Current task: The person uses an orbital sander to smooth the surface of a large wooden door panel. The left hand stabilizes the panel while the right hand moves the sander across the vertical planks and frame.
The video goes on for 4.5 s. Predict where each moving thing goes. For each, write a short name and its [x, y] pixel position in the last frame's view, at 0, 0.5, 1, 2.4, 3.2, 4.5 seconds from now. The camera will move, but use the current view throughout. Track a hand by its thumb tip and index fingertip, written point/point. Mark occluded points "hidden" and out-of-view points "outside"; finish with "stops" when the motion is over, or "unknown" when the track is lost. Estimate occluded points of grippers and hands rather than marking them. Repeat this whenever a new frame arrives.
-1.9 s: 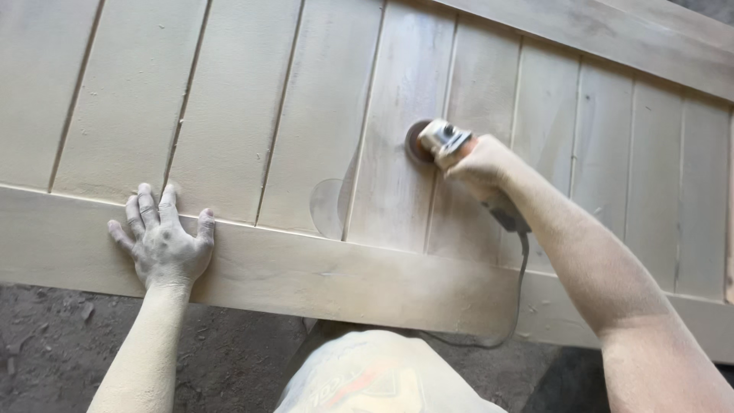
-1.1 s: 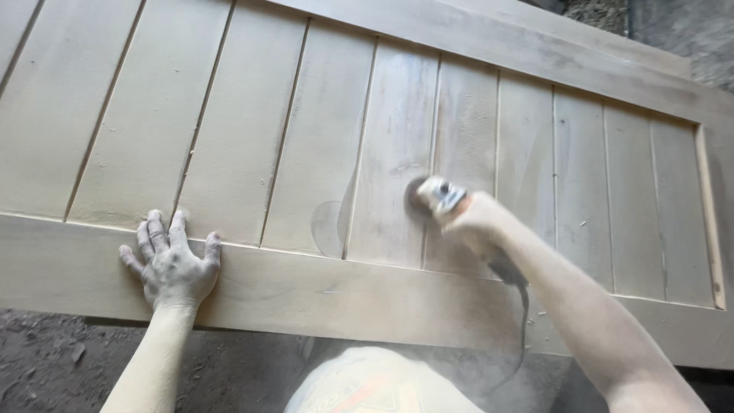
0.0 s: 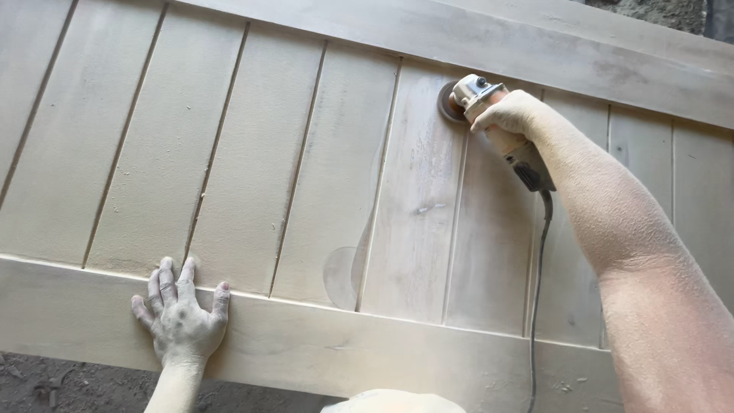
corded orange and silver disc sander: [495, 122] [447, 90] [464, 89] [464, 98] [435, 213] [469, 286]
right hand: [476, 132]/[490, 117] [432, 106]/[441, 87] [451, 110]/[460, 88] [448, 117]/[460, 101] [435, 233]/[434, 219] [460, 306]/[457, 284]

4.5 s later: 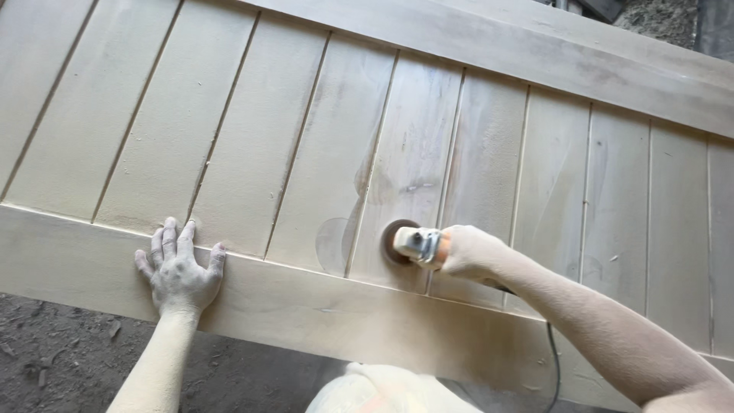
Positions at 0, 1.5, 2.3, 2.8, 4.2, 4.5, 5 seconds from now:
corded orange and silver disc sander: [448, 251] [492, 281] [514, 139] [526, 157] [524, 139] [499, 244] [524, 144]
right hand: [439, 269]/[438, 251] [480, 302]/[481, 281] [498, 153]/[506, 141] [502, 168]/[510, 156] [500, 148]/[500, 137] [496, 260]/[495, 243] [506, 158]/[514, 146]

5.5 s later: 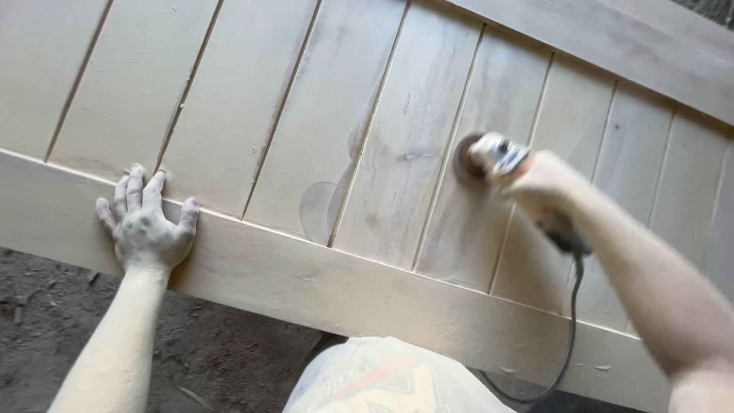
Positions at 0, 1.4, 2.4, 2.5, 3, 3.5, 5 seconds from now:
corded orange and silver disc sander: [523, 184] [523, 175] [571, 122] [566, 172] [518, 284] [427, 270] [464, 100]
left hand: [195, 202]/[159, 178] [200, 210]/[168, 186] [188, 190]/[153, 169] [191, 194]/[155, 176] [225, 226]/[200, 200] [97, 242]/[55, 221] [119, 235]/[86, 229]
right hand: [498, 190]/[502, 179] [501, 184]/[505, 174] [541, 125]/[541, 115] [541, 159]/[534, 152] [494, 299]/[498, 276] [413, 287]/[418, 264] [441, 111]/[464, 97]

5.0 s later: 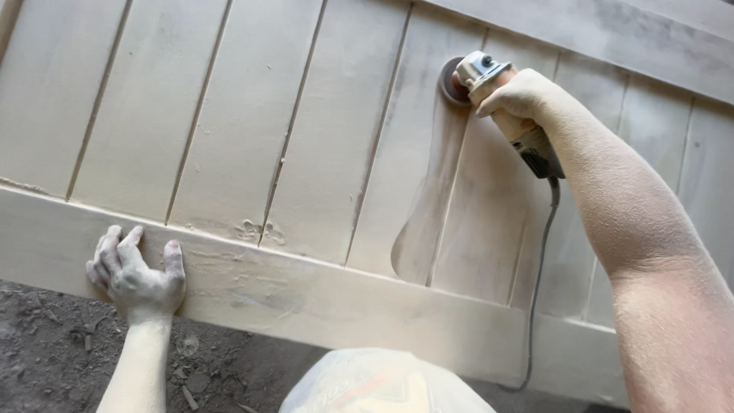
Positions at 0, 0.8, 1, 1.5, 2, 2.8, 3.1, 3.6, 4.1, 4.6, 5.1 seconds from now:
corded orange and silver disc sander: [502, 106] [466, 65] [460, 85] [423, 231] [408, 279] [481, 91] [498, 77] [455, 239] [412, 281] [485, 306] [434, 292]
left hand: [172, 245]/[139, 240] [176, 257]/[145, 247] [176, 263]/[146, 250] [167, 276]/[135, 256] [164, 275]/[131, 254] [178, 268]/[149, 252] [173, 264]/[144, 248] [173, 257]/[142, 239] [170, 265]/[141, 243] stops
right hand: [481, 117]/[500, 102] [450, 77]/[466, 60] [439, 98]/[454, 80] [399, 247]/[408, 229] [390, 293]/[397, 272] [456, 104]/[471, 89] [452, 112]/[462, 93] [434, 250]/[439, 232] [396, 305]/[408, 281] [462, 325]/[468, 299] [417, 315]/[425, 289]

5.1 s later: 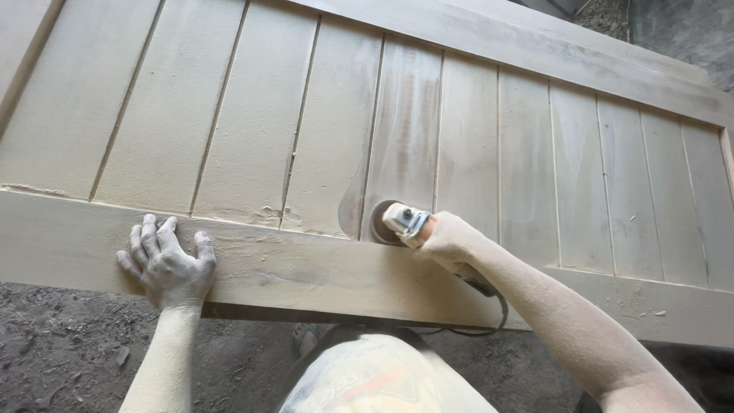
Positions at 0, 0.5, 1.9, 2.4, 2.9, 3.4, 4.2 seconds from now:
corded orange and silver disc sander: [431, 239] [433, 176] [456, 171] [488, 172] [494, 101] [506, 173] [493, 154]
left hand: [198, 236]/[169, 220] [202, 236]/[174, 220] [200, 234]/[174, 224] [200, 234]/[173, 226] [202, 234]/[176, 227] [202, 222]/[174, 215] [207, 232]/[182, 225]
right hand: [420, 258]/[423, 241] [419, 186]/[428, 176] [439, 181]/[441, 177] [473, 182]/[479, 174] [476, 106]/[485, 99] [484, 173]/[482, 165] [480, 163]/[486, 157]

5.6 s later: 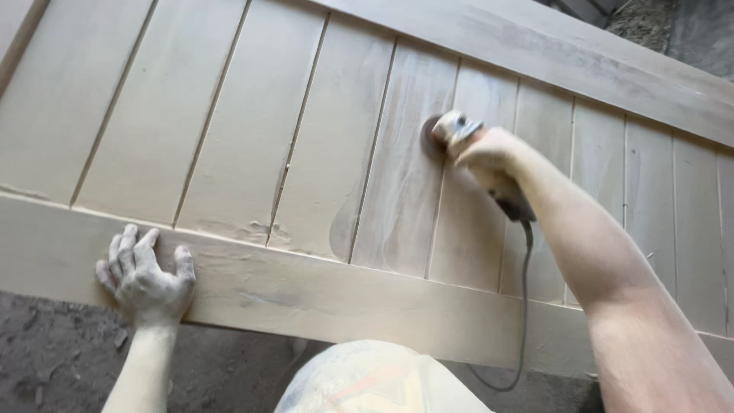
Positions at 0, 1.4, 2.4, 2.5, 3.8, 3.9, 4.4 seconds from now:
corded orange and silver disc sander: [477, 158] [444, 205] [442, 166] [449, 135] [460, 218] [469, 192] [500, 101]
right hand: [457, 171]/[460, 163] [428, 212]/[430, 200] [423, 178]/[428, 165] [431, 145]/[441, 133] [447, 229]/[450, 216] [450, 204]/[457, 194] [478, 106]/[485, 93]

